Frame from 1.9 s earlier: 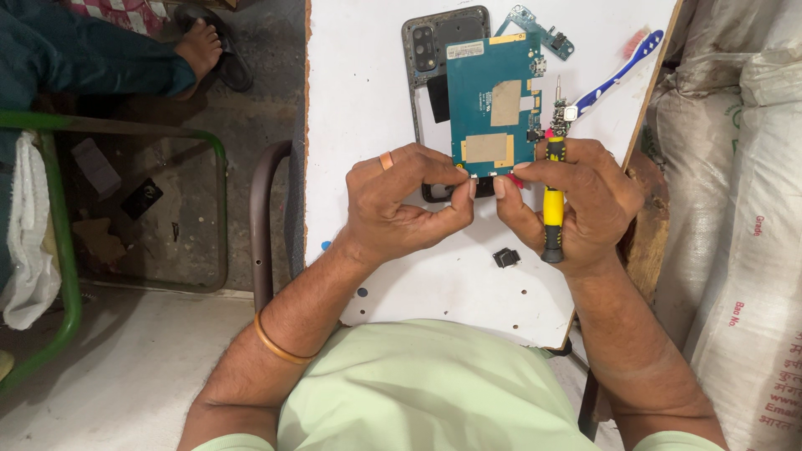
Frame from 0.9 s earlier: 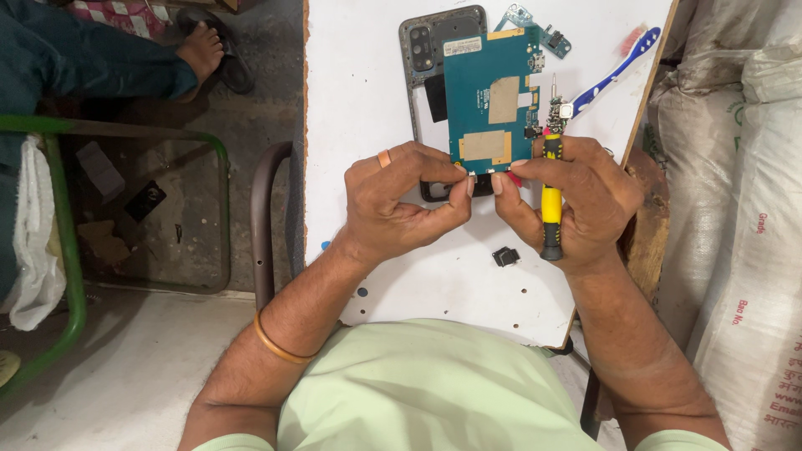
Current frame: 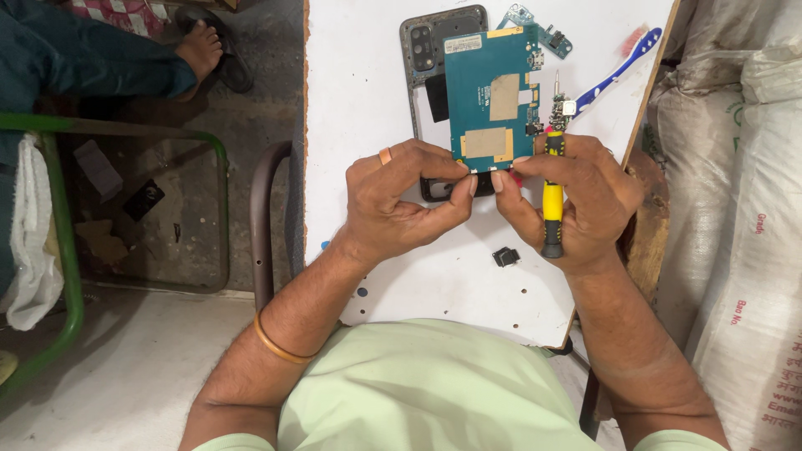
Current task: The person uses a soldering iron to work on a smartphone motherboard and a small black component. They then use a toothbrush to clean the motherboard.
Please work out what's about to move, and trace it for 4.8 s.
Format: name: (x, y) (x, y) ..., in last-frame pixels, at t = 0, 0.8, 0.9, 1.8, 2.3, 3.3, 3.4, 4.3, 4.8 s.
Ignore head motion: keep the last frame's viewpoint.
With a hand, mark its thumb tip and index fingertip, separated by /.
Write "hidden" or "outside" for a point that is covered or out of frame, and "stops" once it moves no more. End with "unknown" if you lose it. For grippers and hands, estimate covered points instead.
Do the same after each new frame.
left hand: (472, 179)/(457, 175) (459, 176)/(457, 169) stops
right hand: (499, 176)/(525, 160) (514, 170)/(527, 158) stops

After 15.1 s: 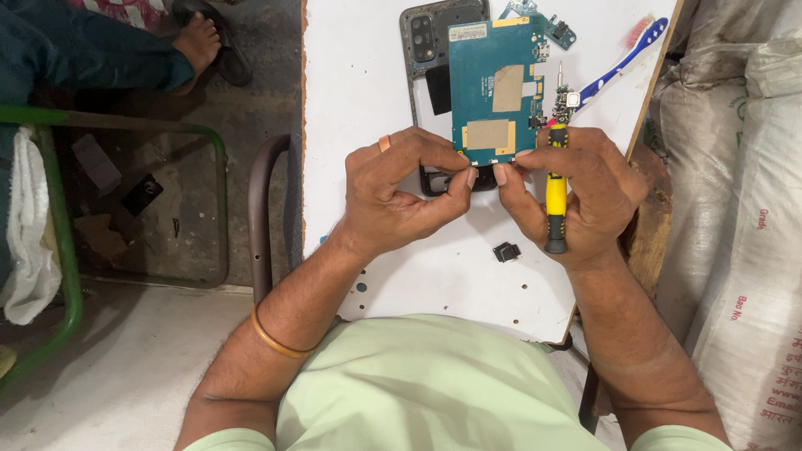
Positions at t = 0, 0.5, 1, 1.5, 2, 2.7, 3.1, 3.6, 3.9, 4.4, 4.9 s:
teal circuit motherboard: (495, 91) (494, 92) (494, 92) (493, 90) (495, 88) (496, 90) (448, 65) (507, 163) (517, 156) (591, 134) (602, 124)
yellow and black screwdriver: (556, 178) (557, 179) (555, 178) (555, 180) (554, 180) (567, 190) (580, 186) (590, 195) (604, 203) (679, 192) (693, 175)
left hand: (471, 174)/(458, 168) (470, 175)/(457, 169) (469, 175)/(456, 169) (469, 173)/(453, 172) (469, 173)/(455, 171) (469, 151)/(455, 141) (396, 115)/(407, 120) (436, 175)/(443, 173) (473, 226)/(456, 138) (445, 204)/(431, 161) (446, 159)/(445, 133)
right hand: (504, 168)/(526, 154) (503, 169)/(525, 156) (500, 171)/(525, 158) (501, 171)/(522, 155) (499, 170)/(522, 154) (519, 170)/(540, 143) (533, 162)/(547, 138) (547, 170)/(562, 156) (559, 179)/(574, 167) (642, 166)/(652, 159) (665, 150)/(675, 142)

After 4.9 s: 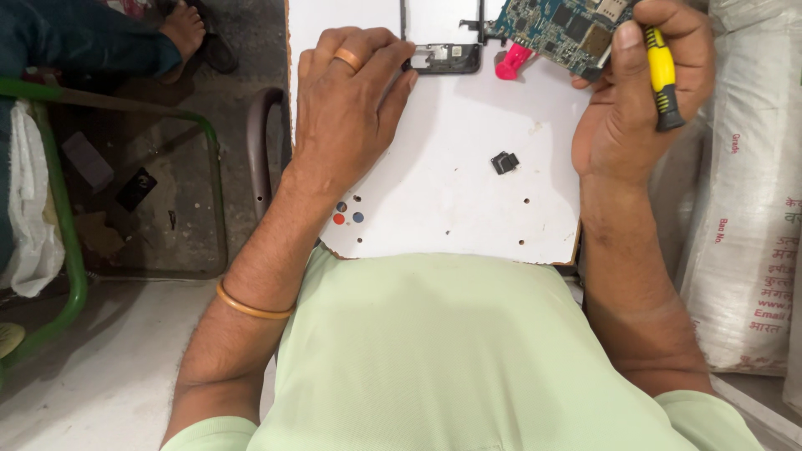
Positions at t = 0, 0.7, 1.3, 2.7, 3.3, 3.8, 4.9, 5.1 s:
teal circuit motherboard: (564, 20) (447, 109) (433, 100) (403, 69) (404, 71) (410, 72) (460, 114) (451, 105)
yellow and black screwdriver: (659, 58) (585, 79) (513, 32) hidden (607, 8) outside (559, 114) (565, 128)
bright pink plastic tool: (514, 60) (514, 60) (514, 60) (514, 60) (511, 58) (480, 34) (513, 34) (513, 34)
thin black phone bracket: (479, 28) (479, 28) (479, 28) hidden outside outside hidden hidden
left hand: (411, 79)/(407, 49) (430, 160)/(423, 74) (424, 152)/(405, 76) (407, 117)/(365, 40) (407, 122)/(368, 45) (412, 129)/(374, 44) (442, 165)/(437, 68) (440, 157)/(425, 64)
right hand: (628, 35)/(637, 28) (539, 65)/(547, 55) (490, 55)/(500, 35) unknown

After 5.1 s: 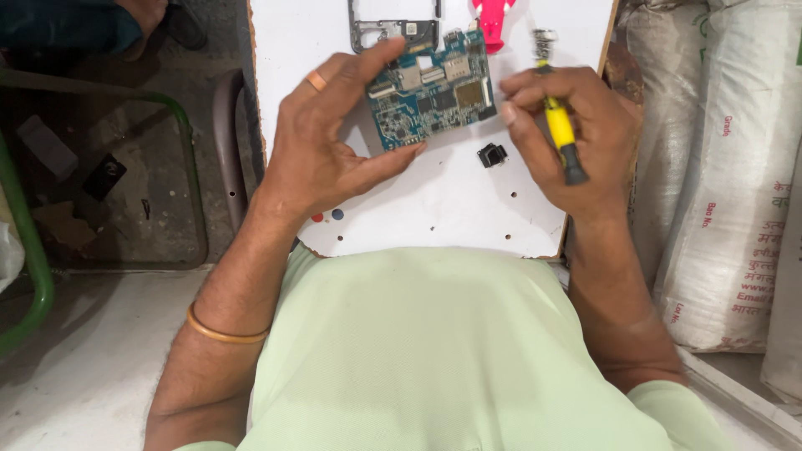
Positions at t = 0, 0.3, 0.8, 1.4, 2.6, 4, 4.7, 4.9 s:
yellow and black screwdriver: (556, 116) (538, 169) (558, 157) (551, 177) (535, 181) (542, 162) (621, 123) (693, 101)
small black square component: (491, 155) (491, 155) (503, 153) (473, 164) (477, 161) (468, 152) (456, 161) (461, 157)
left hand: (421, 149)/(400, 48) (420, 146)/(401, 54) (436, 157)/(421, 89) (455, 166)/(455, 162) (455, 160)/(461, 147) (455, 158)/(443, 165) (444, 157)/(440, 164) (444, 153)/(437, 161)
right hand: (511, 108)/(529, 100) (500, 167)/(518, 159) (498, 158)/(531, 157) (479, 180)/(526, 169) (487, 165)/(517, 174) (488, 158)/(523, 154) (580, 133)/(611, 125) (683, 89)/(691, 100)

